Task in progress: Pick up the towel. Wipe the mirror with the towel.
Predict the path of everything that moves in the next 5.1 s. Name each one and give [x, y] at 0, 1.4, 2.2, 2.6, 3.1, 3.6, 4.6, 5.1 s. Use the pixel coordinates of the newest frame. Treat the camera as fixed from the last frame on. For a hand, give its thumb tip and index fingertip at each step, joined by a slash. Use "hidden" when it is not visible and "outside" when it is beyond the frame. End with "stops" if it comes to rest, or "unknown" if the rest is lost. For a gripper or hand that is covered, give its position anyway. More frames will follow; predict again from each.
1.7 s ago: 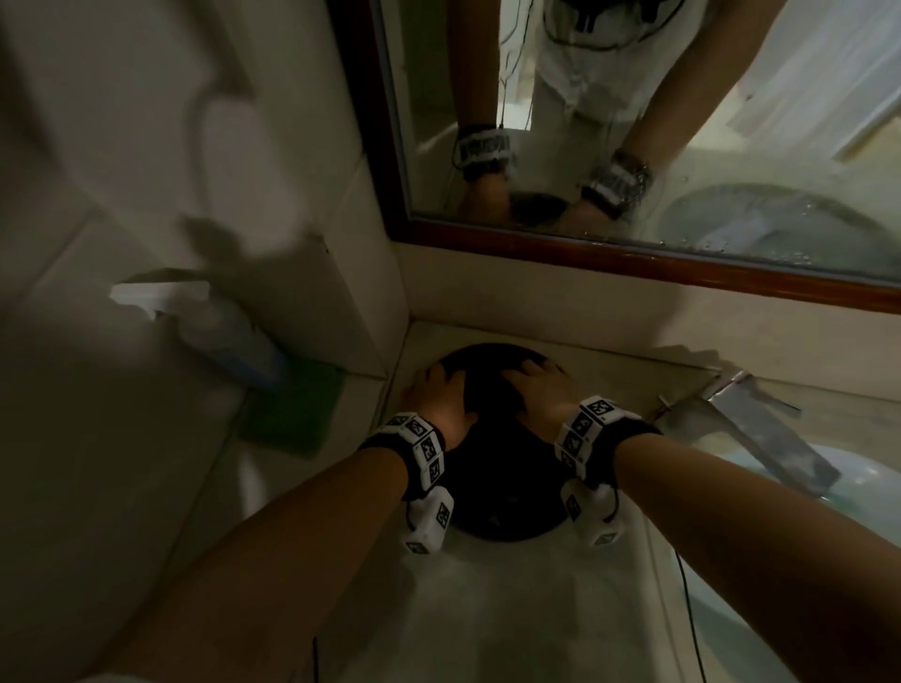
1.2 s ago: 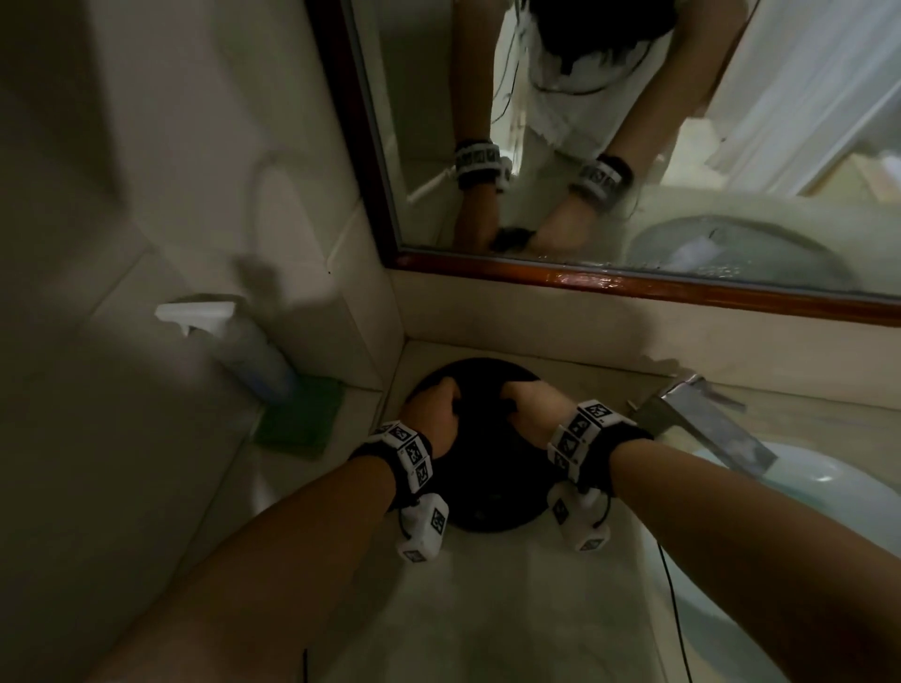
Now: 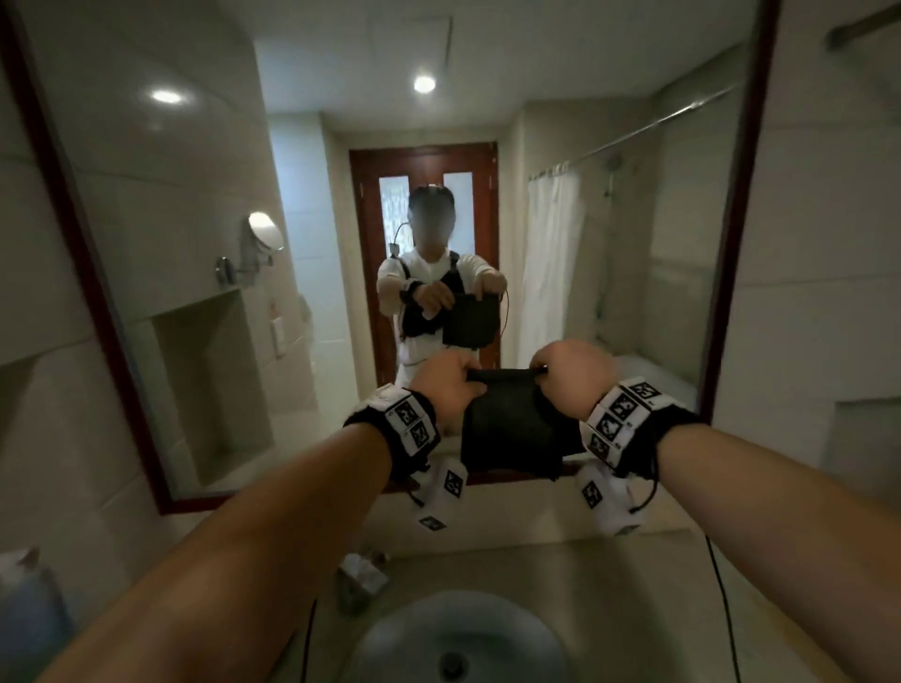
dark towel: [515, 423] [634, 187] [661, 184] [707, 195] [706, 196] [703, 132] [654, 158] [663, 142]
left hand: [482, 383]/[483, 383] [593, 183]/[595, 176] [580, 205]/[583, 155] [578, 202]/[579, 157] [572, 211]/[576, 156] [567, 207]/[574, 151] stops
right hand: [543, 372]/[528, 374] [616, 210]/[618, 163] [619, 213]/[630, 169] [669, 201]/[688, 162] [673, 203]/[695, 162] [670, 137]/[694, 98] [624, 178]/[627, 136] [629, 163]/[638, 119]

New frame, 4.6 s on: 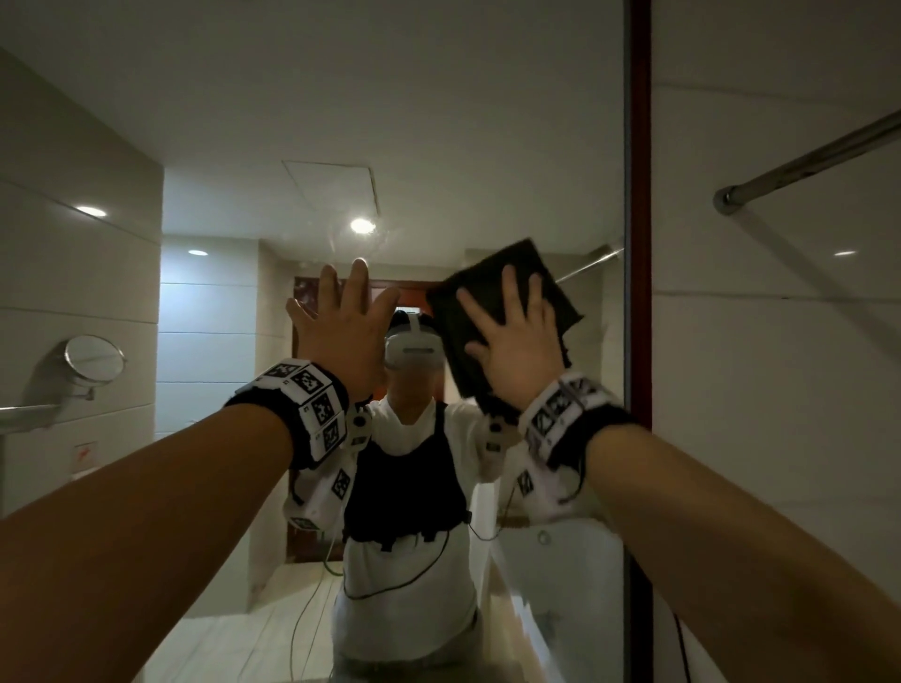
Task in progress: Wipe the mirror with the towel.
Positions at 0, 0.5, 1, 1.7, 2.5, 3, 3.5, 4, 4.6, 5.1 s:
dark towel: [503, 317] [515, 296] [542, 406] [585, 391] [545, 299] [533, 389] [528, 436] [511, 455] [572, 488] [577, 500]
left hand: [387, 380]/[392, 291] [389, 375]/[394, 293] [421, 390]/[424, 326] [410, 390]/[418, 332] [408, 392]/[419, 331] [417, 403]/[422, 330] [391, 476]/[412, 399] [384, 480]/[405, 402] stops
right hand: [467, 340]/[466, 285] [476, 320]/[481, 264] [503, 427]/[510, 368] [544, 395]/[563, 343] [504, 314]/[517, 261] [494, 407]/[506, 349] [506, 440]/[502, 398] [486, 449]/[492, 407] [550, 490]/[562, 451] [560, 492]/[598, 479]

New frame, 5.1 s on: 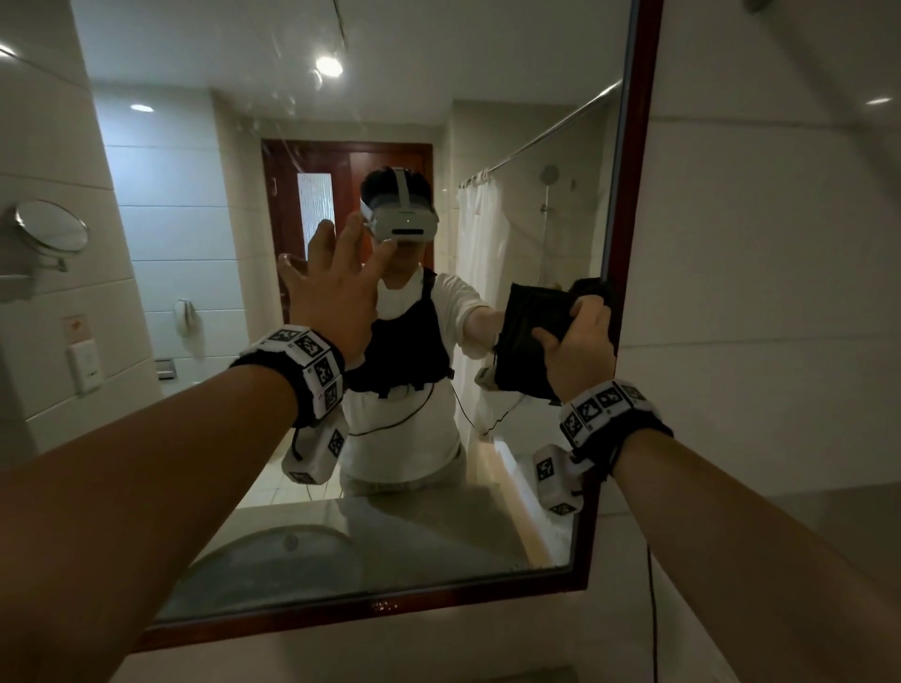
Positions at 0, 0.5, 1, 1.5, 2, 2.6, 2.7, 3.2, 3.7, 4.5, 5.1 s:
dark towel: [549, 338] [555, 339] [553, 272] [513, 238] [508, 286] [560, 248] [560, 271] [559, 337] [550, 368] [539, 370] [548, 394]
left hand: [363, 320]/[386, 245] [361, 322]/[386, 244] [357, 318]/[388, 246] [360, 318]/[386, 244] [361, 318]/[385, 244] [362, 321]/[386, 244] [358, 322]/[386, 243] [373, 351]/[387, 289] [377, 399]/[382, 320] stops
right hand: [534, 332]/[570, 319] [534, 353]/[560, 298] [532, 276]/[568, 219] [483, 254]/[500, 185] [482, 302]/[498, 234] [535, 253]/[569, 189] [535, 279]/[567, 216] [530, 350]/[560, 293] [531, 379]/[558, 326] [515, 383]/[545, 332] [527, 405]/[555, 355]

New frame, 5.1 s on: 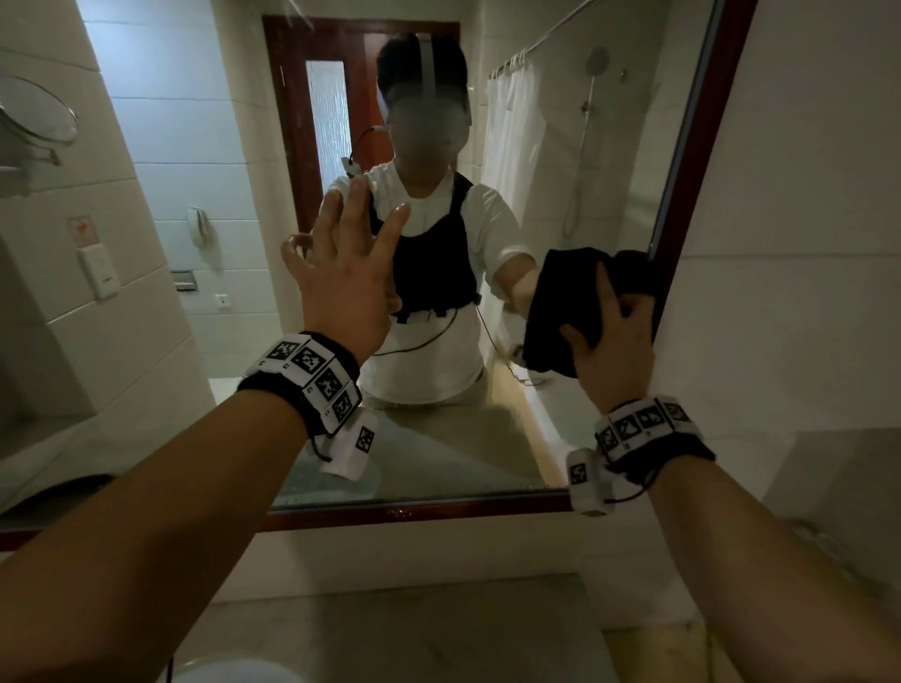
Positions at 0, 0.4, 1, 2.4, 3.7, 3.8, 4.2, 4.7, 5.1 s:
dark towel: [588, 310] [501, 342] [569, 331] [476, 388] [568, 362] [566, 363] [562, 362] [558, 417] [483, 439]
left hand: [389, 308]/[394, 208] [388, 309]/[393, 208] [389, 306]/[396, 208] [401, 391]/[395, 319] stops
right hand: [562, 322]/[601, 264] [474, 364]/[491, 304] [543, 343]/[586, 289] [456, 412]/[468, 361] [550, 379]/[589, 333] [556, 376]/[593, 341] [547, 371]/[567, 342] [551, 428]/[567, 401] [461, 451]/[473, 426]

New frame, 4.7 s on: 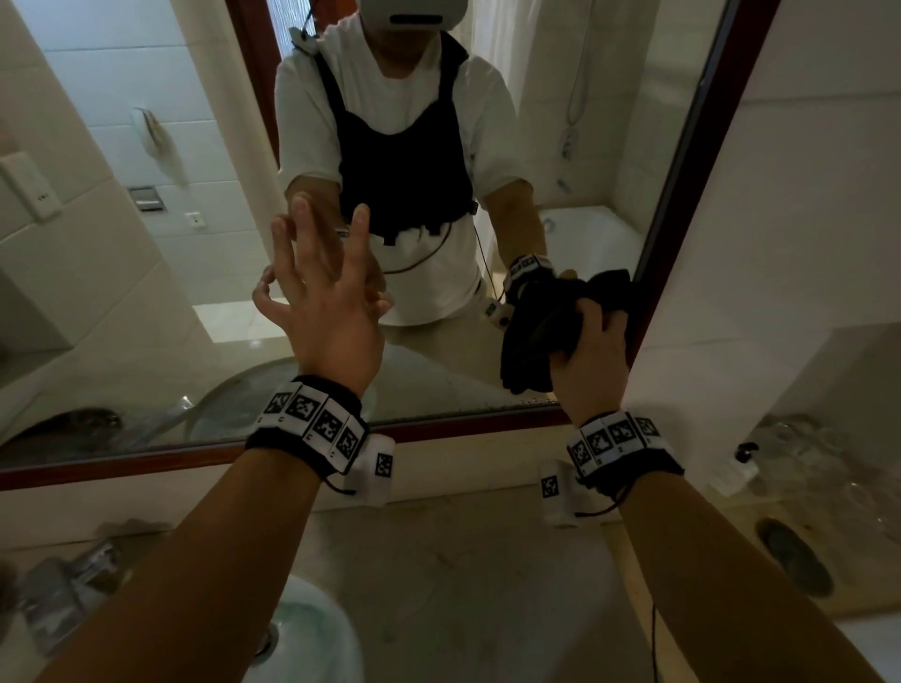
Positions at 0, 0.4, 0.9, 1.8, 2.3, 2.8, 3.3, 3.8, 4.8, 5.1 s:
dark towel: [563, 327] [478, 355] [518, 348] [555, 328] [554, 327] [547, 328] [472, 362] [472, 365] [564, 372] [570, 328]
left hand: [378, 304]/[354, 214] [375, 305]/[356, 215] [374, 306]/[356, 214] [376, 338]/[361, 249] [381, 386]/[363, 323] [388, 368]/[361, 320] [387, 367]/[357, 325] [392, 369]/[357, 325] [390, 373]/[357, 322] [389, 377]/[359, 323]
right hand: [555, 340]/[574, 308] [454, 370]/[465, 341] [509, 361]/[522, 329] [549, 352]/[561, 306] [539, 357]/[570, 307] [518, 366]/[545, 330] [466, 400]/[467, 354] [454, 403]/[470, 358] [546, 401]/[571, 367] [552, 355]/[580, 314]

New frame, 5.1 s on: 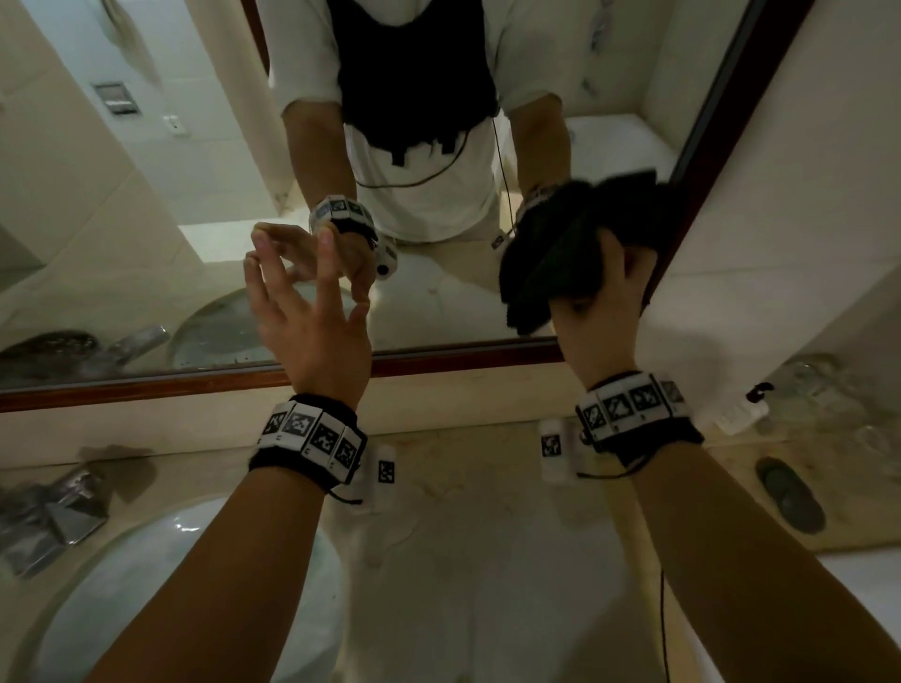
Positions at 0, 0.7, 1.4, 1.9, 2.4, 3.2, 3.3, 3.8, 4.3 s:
dark towel: [580, 248] [580, 282] [582, 221] [486, 252] [473, 265] [488, 277] [489, 283] [497, 287] [480, 304]
left hand: [363, 304]/[318, 237] [364, 303]/[319, 237] [365, 299]/[319, 240] [354, 317]/[324, 243] [446, 365]/[485, 354] [489, 312]/[486, 263] [491, 318]/[488, 269] [510, 311]/[500, 284] [503, 335]/[482, 293]
right hand: [556, 282]/[594, 230] [556, 311]/[597, 265] [565, 244]/[607, 197] [445, 278]/[495, 228] [447, 294]/[478, 246] [579, 282]/[586, 214] [562, 296]/[575, 223] [541, 307]/[562, 228] [537, 304]/[568, 233]

